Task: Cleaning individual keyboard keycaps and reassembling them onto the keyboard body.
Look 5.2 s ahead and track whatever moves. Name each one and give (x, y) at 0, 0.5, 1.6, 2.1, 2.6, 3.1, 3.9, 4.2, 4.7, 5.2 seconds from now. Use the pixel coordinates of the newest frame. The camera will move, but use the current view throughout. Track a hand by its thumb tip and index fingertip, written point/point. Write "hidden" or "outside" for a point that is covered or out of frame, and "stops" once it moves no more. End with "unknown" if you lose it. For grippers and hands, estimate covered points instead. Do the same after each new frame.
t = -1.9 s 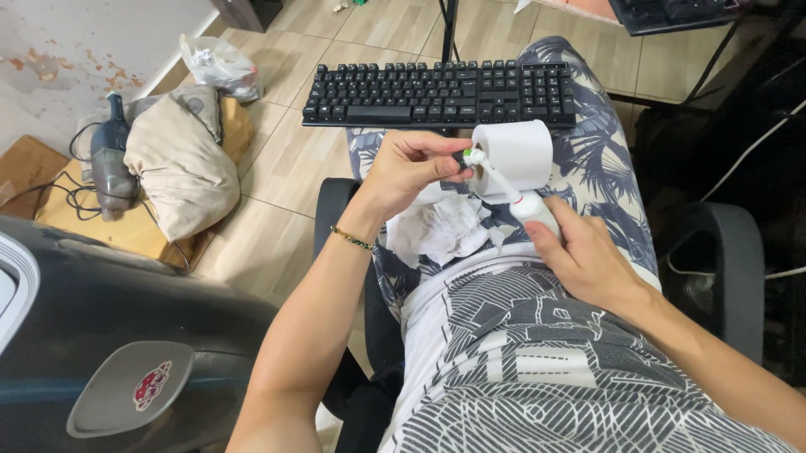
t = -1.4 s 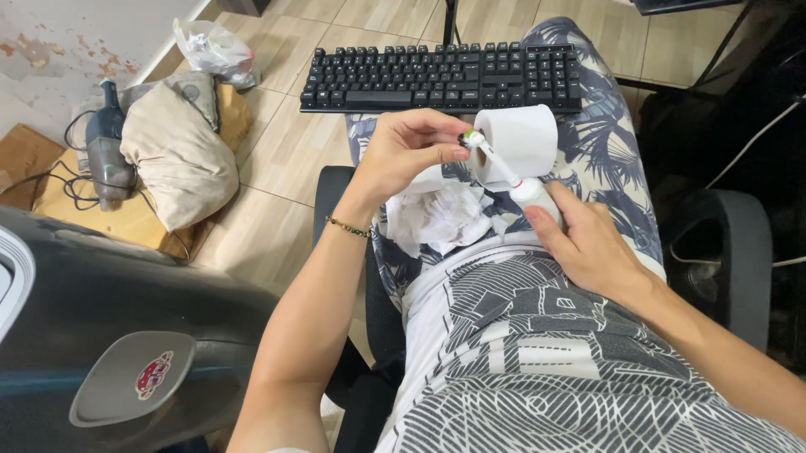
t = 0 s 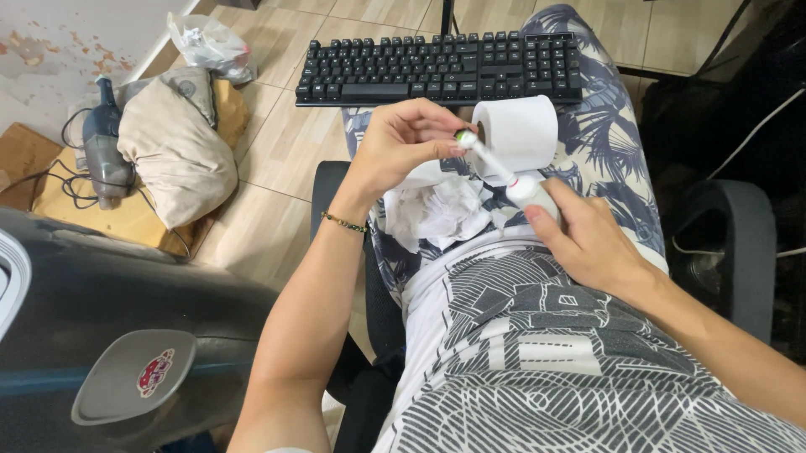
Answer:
white electric toothbrush: (525, 191) (525, 186) (527, 188) (541, 182) (528, 187) (548, 183) (520, 199) (552, 187) (554, 201) (554, 201)
black keycap: (461, 135) (457, 137) (456, 138) (460, 138) (458, 142) (454, 135) (456, 141) (439, 122) (436, 129) (435, 121)
left hand: (461, 152)/(458, 122) (458, 156)/(456, 129) (458, 155)/(454, 114) (457, 156)/(456, 128) (449, 160)/(444, 108) (453, 142)/(459, 116) (450, 143)/(459, 123) (439, 142)/(443, 108) (433, 148)/(432, 123) (431, 142)/(426, 118)
right hand: (532, 209)/(537, 210) (525, 211)/(534, 214) (535, 215)/(533, 211) (543, 204)/(540, 220) (539, 216)/(534, 204) (549, 208)/(538, 202) (532, 221)/(526, 202) (557, 210)/(553, 174) (529, 172)/(528, 157) (454, 132)/(444, 123)

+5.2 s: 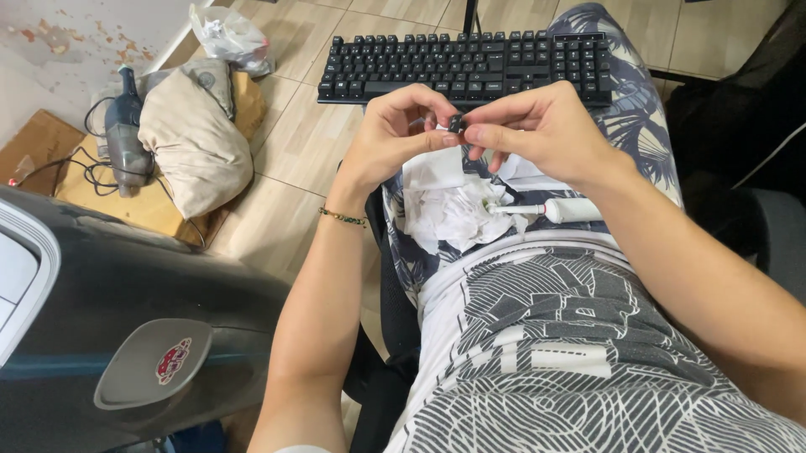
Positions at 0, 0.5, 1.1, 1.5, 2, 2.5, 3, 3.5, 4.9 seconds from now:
black keycap: (457, 125) (485, 133) (483, 144) (500, 125) (507, 116) (517, 113) (513, 116) (539, 93) (506, 114)
folded white tissue: (432, 166) (440, 158) (463, 127) (482, 123) (499, 116) (495, 111) (495, 111) (491, 114) (486, 114)
left hand: (453, 146)/(448, 121) (435, 149)/(443, 124) (448, 132)/(438, 121) (478, 128)/(469, 118) (481, 136)/(468, 128) (483, 133)/(485, 78) (481, 141)/(483, 69) (477, 133)/(471, 63) (474, 132)/(469, 64)
right hand: (477, 136)/(466, 127) (490, 145)/(493, 133) (489, 151)/(497, 142) (507, 132)/(511, 127) (512, 119)/(522, 122) (520, 125)/(526, 113) (513, 128)/(516, 106) (530, 101)/(539, 76) (510, 131)/(517, 114)

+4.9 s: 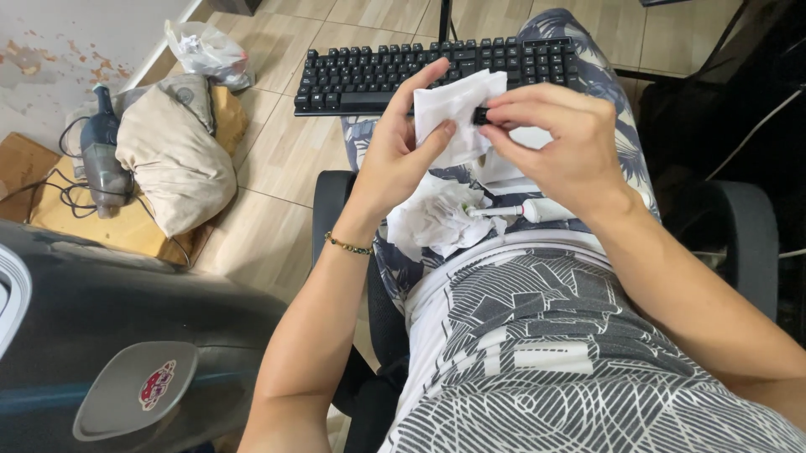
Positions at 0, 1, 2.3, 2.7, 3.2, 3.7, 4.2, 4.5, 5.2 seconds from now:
black keycap: (481, 116) (492, 111) (479, 130) (492, 122) (491, 122) (539, 99) (578, 85) (658, 9) outside
folded white tissue: (456, 117) (460, 121) (453, 129) (454, 139) (431, 196) (420, 219) (409, 209) stops
left hand: (452, 135)/(443, 67) (457, 138)/(449, 66) (450, 139)/(448, 75) (447, 147)/(452, 90) (423, 201)/(421, 166) (449, 196)/(458, 130) (561, 101)/(594, 41) (661, 11)/outside outside
right hand: (486, 132)/(492, 115) (495, 125)/(500, 105) (485, 146)/(487, 133) (495, 133)/(491, 116) (486, 138)/(493, 111) (561, 107)/(549, 85) (609, 85)/(595, 69) (666, 27)/(660, 8) outside

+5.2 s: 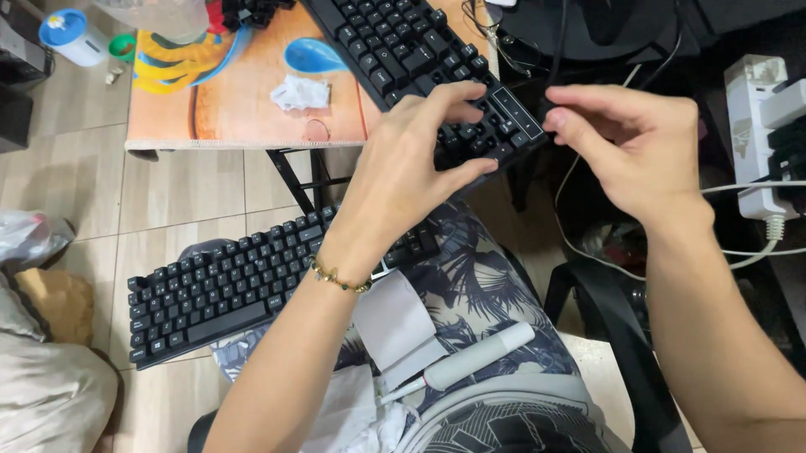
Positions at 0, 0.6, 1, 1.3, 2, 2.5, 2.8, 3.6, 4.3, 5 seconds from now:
black keycap: (552, 116) (522, 120) (542, 134) (543, 139) (557, 148) (563, 153) (565, 156) (569, 160) (573, 165) (566, 183)
left hand: (484, 169)/(477, 88) (452, 160)/(463, 148) (424, 166)/(427, 165) (465, 164)/(470, 125) (483, 145)/(507, 135) (483, 158)/(511, 143) (485, 156)/(513, 152) (482, 164)/(512, 150) (481, 176)/(503, 152) (494, 153)/(493, 165)
right hand: (555, 127)/(558, 94) (529, 136)/(527, 107) (546, 150)/(545, 121) (546, 155)/(540, 121) (486, 212)/(547, 154) (493, 212)/(552, 161) (493, 214)/(555, 168) (498, 213)/(557, 170) (499, 217)/(553, 175) (516, 216)/(551, 187)

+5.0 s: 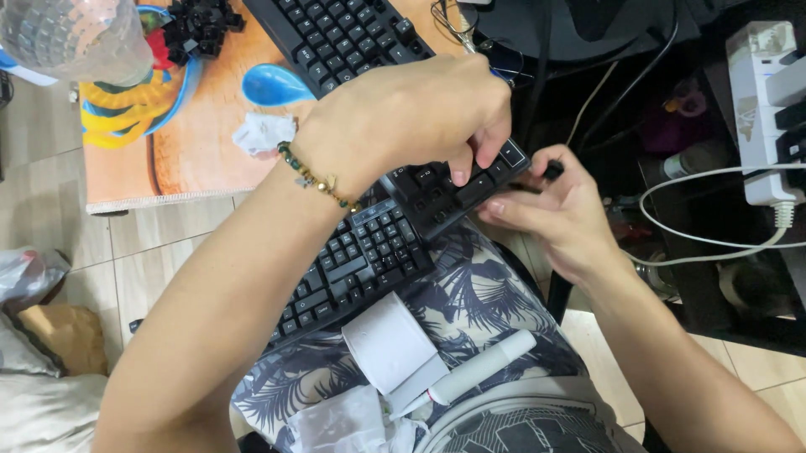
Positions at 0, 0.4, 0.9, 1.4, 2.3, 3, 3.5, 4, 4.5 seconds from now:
black keycap: (553, 170) (544, 182) (545, 182) (539, 176) (485, 140) (490, 132) (480, 128) (486, 132) (492, 136)
left hand: (472, 154)/(474, 166) (456, 163)/(475, 159) (462, 161)/(481, 156) (457, 145)/(481, 128) (460, 159)/(463, 130) (475, 147)/(475, 128) (475, 148)/(463, 126) (468, 142)/(477, 123) (477, 150)/(480, 117)
right hand: (504, 210)/(538, 175) (498, 204)/(530, 187) (494, 201)/(528, 187) (491, 194)/(521, 184) (488, 158)/(495, 120) (498, 148)/(497, 112) (502, 138)/(494, 115) (502, 145)/(504, 119) (499, 159)/(505, 123)

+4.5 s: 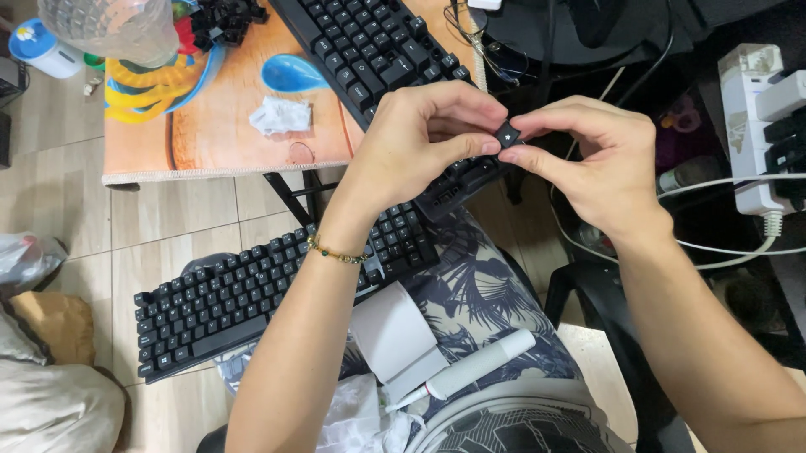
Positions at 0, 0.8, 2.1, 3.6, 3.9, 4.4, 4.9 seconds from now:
black keycap: (506, 136) (504, 132) (483, 132) (475, 145) (478, 133) (481, 137) (473, 144)
left hand: (492, 147)/(497, 117) (497, 151)/(492, 126) (476, 184)/(464, 130) stops
right hand: (510, 160)/(518, 126) (524, 145)/(518, 117) (502, 134)/(489, 129) (496, 143)/(485, 135) (500, 133)/(486, 122) (510, 135)/(487, 127) (496, 143)/(483, 130)

